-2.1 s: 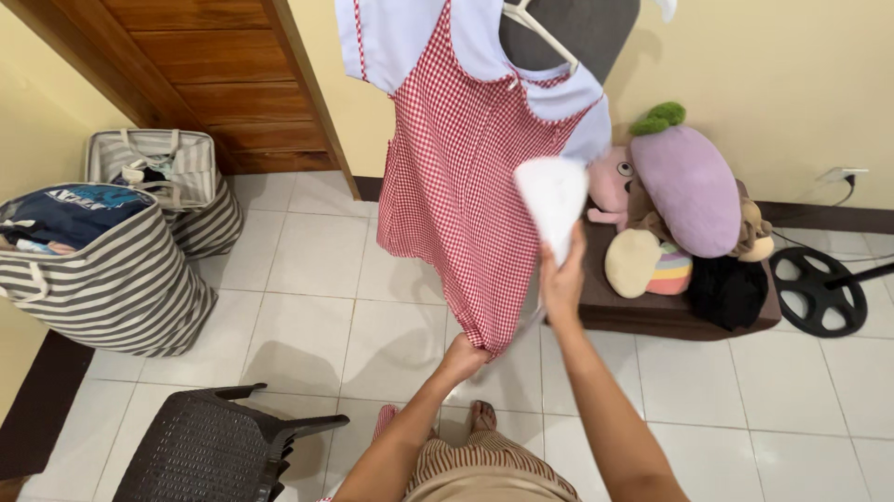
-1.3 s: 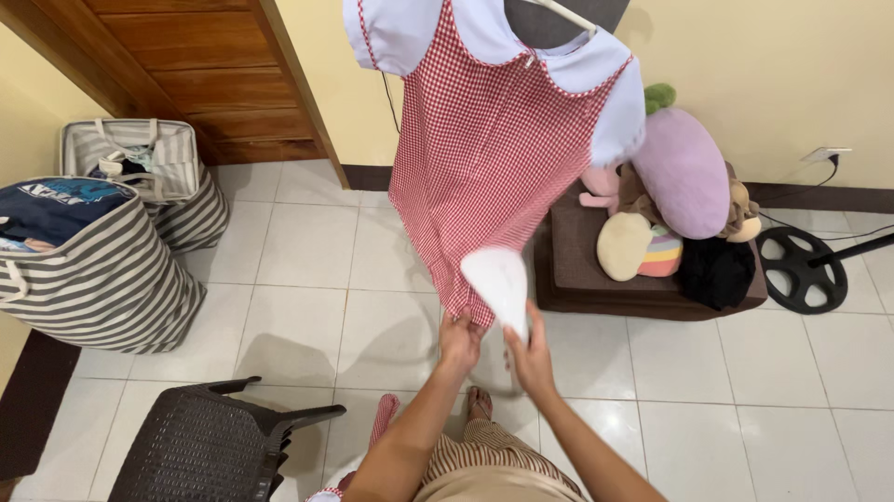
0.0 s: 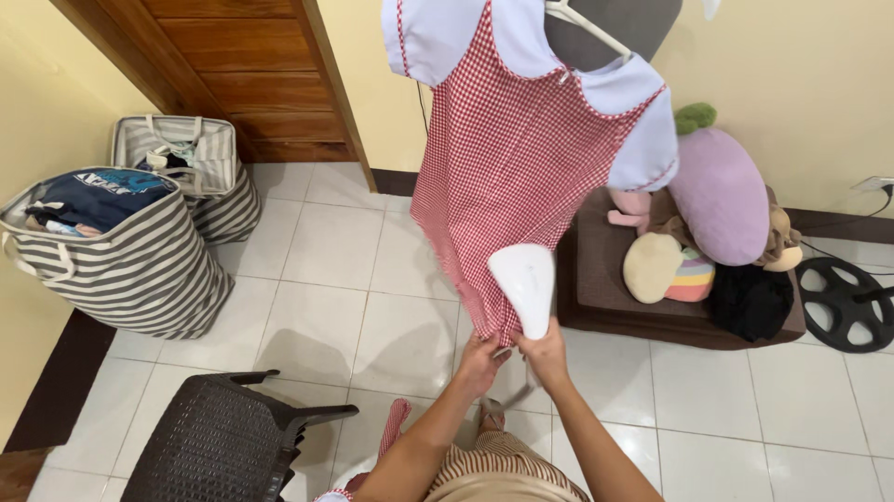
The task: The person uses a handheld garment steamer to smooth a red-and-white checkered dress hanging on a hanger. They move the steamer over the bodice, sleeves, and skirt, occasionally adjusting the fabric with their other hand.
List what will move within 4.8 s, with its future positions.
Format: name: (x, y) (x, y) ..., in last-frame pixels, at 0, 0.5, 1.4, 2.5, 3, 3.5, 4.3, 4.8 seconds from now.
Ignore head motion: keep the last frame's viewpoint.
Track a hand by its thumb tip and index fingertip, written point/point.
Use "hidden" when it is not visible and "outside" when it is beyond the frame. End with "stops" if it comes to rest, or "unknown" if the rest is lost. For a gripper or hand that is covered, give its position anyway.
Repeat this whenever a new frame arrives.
white handheld garment steamer head: (525, 282) (591, 305) (435, 285) (447, 296) (475, 281) (464, 285) (538, 258) (484, 254)
red-and-white checkered dress on a hanger: (511, 160) (531, 177) (505, 153) (494, 156) (497, 155) (493, 155) (491, 154) (542, 164)
left hand: (499, 331)/(495, 317) (409, 272)/(422, 261) (354, 309)/(359, 311) (336, 309)/(342, 312) (335, 312)/(343, 315) (337, 312)/(344, 316) (345, 306)/(347, 291) (462, 335)/(457, 320)
right hand: (514, 332)/(533, 323) (575, 354)/(590, 341) (470, 323)/(466, 283) (487, 328)/(478, 289) (514, 314)/(506, 278) (498, 314)/(491, 278) (532, 293)/(544, 287) (487, 293)/(496, 288)

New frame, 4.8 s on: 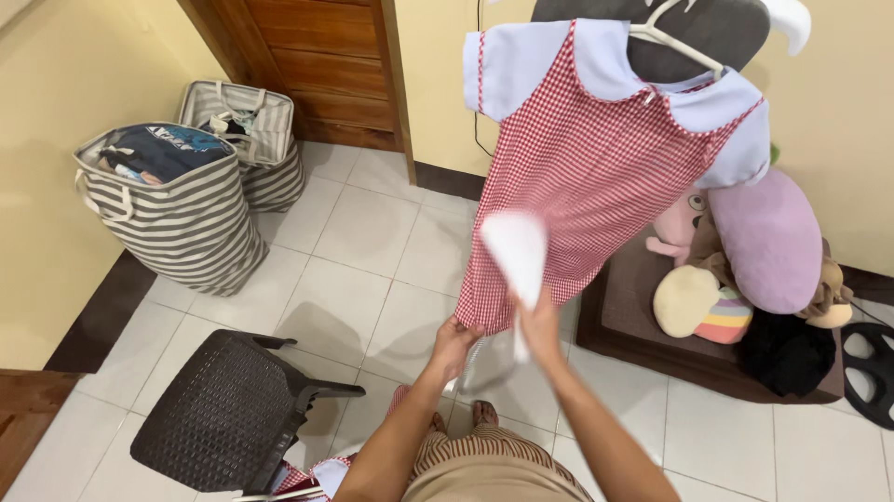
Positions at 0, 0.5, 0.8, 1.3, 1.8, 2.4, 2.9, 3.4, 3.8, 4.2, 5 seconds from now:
white handheld garment steamer head: (517, 251) (522, 266) (585, 201) (529, 277) (618, 172) (645, 155) (564, 261) (560, 275) (647, 174) (572, 238) (695, 233)
red-and-white checkered dress on a hanger: (590, 174) (579, 169) (572, 156) (581, 169) (581, 179) (582, 175) (577, 170) (564, 159) (553, 183) (556, 172) (555, 171)
left hand: (480, 328)/(477, 313) (484, 322)/(482, 309) (470, 324)/(477, 314) (504, 322)/(503, 312) (525, 351)/(522, 341) (528, 356)/(524, 348) (516, 329)/(515, 315) (495, 294)/(493, 280) (517, 354)/(520, 345) (515, 345)/(517, 338) (443, 277)/(450, 260)
right hand: (513, 289)/(522, 287) (514, 300)/(526, 298) (572, 237)/(582, 233) (516, 327)/(540, 317) (584, 228)/(608, 225) (610, 208)/(640, 207) (549, 301)/(569, 301) (550, 318)/(567, 316) (617, 222)/(642, 218) (557, 283)/(579, 281) (665, 274)/(673, 282)

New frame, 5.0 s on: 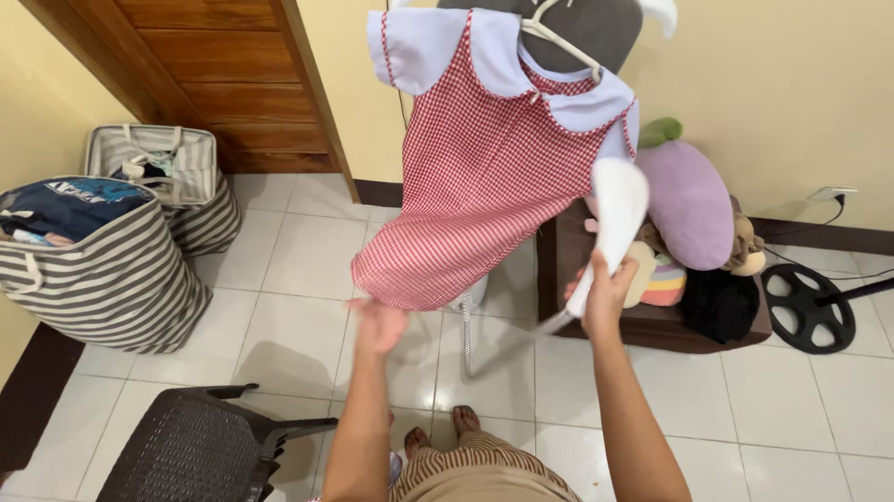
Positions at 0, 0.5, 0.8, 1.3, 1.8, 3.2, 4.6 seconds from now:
white handheld garment steamer head: (617, 209) (493, 307) (548, 201) (489, 273) (504, 259) (611, 270) (481, 179)
red-and-white checkered dress on a hanger: (482, 170) (481, 161) (464, 175) (462, 163) (459, 174) (494, 178) (536, 159)
left hand: (392, 294)/(398, 275) (435, 305)/(443, 293) (443, 331)/(457, 324) (429, 324)/(446, 321) (439, 337)/(460, 337) (345, 277)/(376, 259) (446, 339)/(449, 326)
right hand: (598, 253)/(607, 258) (501, 352)/(511, 343) (539, 247)/(557, 245) (493, 315)/(505, 310) (503, 294)/(519, 292) (584, 320)/(605, 310) (477, 236)/(491, 231)

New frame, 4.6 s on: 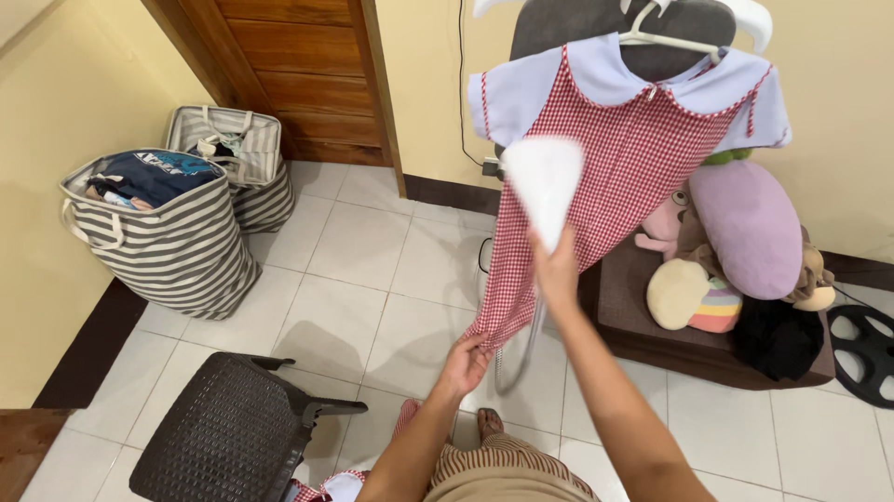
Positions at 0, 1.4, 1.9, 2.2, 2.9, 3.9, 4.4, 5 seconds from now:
white handheld garment steamer head: (543, 183) (543, 257) (550, 168) (483, 289) (488, 283) (468, 285) (623, 171) (529, 226)
red-and-white checkered dress on a hanger: (598, 170) (575, 171) (627, 172) (617, 183) (594, 174) (599, 168) (567, 172) (587, 179)
left hand: (485, 336)/(489, 325) (470, 311)/(478, 302) (482, 327)/(486, 316) (478, 323)/(483, 311) (458, 314)/(461, 307) (460, 323)/(458, 309) (407, 316)/(422, 303) (480, 346)/(487, 339)
right hand: (533, 238)/(546, 235) (536, 315)/(547, 307) (528, 225)/(539, 230) (490, 335)/(500, 324) (488, 325)/(497, 319) (472, 328)/(486, 308) (588, 228)/(593, 228) (523, 275)/(539, 252)

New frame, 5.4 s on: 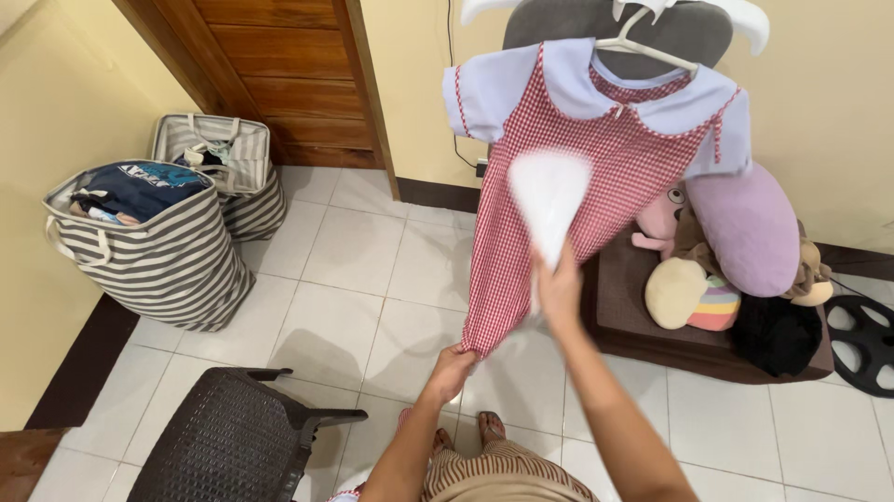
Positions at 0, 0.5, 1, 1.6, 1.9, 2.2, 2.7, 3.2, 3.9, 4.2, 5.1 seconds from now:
white handheld garment steamer head: (549, 197) (560, 153) (515, 211) (496, 285) (579, 243) (658, 221) (573, 255) (567, 237) (548, 254) (634, 276) (564, 222)
red-and-white checkered dress on a hanger: (584, 179) (582, 174) (589, 180) (562, 181) (556, 180) (551, 168) (540, 185) (532, 177) (518, 169) (523, 169) (513, 170)
left hand: (478, 354)/(482, 352) (471, 351)/(476, 342) (470, 344)/(476, 336) (459, 332)/(464, 323) (468, 337)/(479, 328) (394, 287)/(438, 269) (508, 342)/(513, 326) (506, 345)/(509, 335) (481, 325)/(485, 312) (418, 294)/(421, 281) (503, 326)/(511, 320)
right hand: (534, 241)/(558, 220) (541, 199)/(573, 177) (501, 253)/(534, 227) (501, 330)/(517, 308) (564, 287)/(569, 281) (639, 264)/(628, 266) (564, 302)/(574, 286) (555, 273)/(577, 257) (551, 296)/(557, 293) (623, 315)/(617, 319) (562, 264)/(568, 261)

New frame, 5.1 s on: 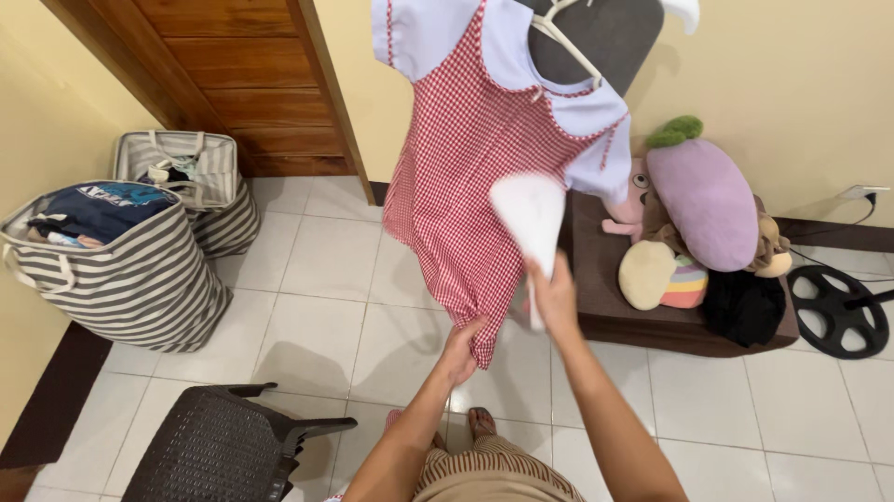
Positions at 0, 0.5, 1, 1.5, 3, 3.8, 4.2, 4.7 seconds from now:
white handheld garment steamer head: (529, 216) (533, 244) (583, 264) (593, 202) (565, 227) (606, 204) (620, 199) (611, 177)
red-and-white checkered dress on a hanger: (478, 167) (498, 177) (488, 167) (487, 171) (513, 131) (525, 150) (539, 146) (541, 141)
left hand: (480, 324)/(488, 317) (490, 330)/(492, 321) (448, 306)/(448, 289) (467, 324)/(470, 308) (575, 279)/(560, 261) (565, 249)/(568, 210) (562, 228)/(577, 192) (559, 211)/(574, 174)
right hand: (530, 258)/(537, 254) (534, 290)/(543, 284) (569, 304)/(572, 306) (576, 244)/(572, 250) (570, 308)/(568, 273) (673, 212)/(673, 198) (697, 207)/(700, 194) (702, 199)/(710, 191)

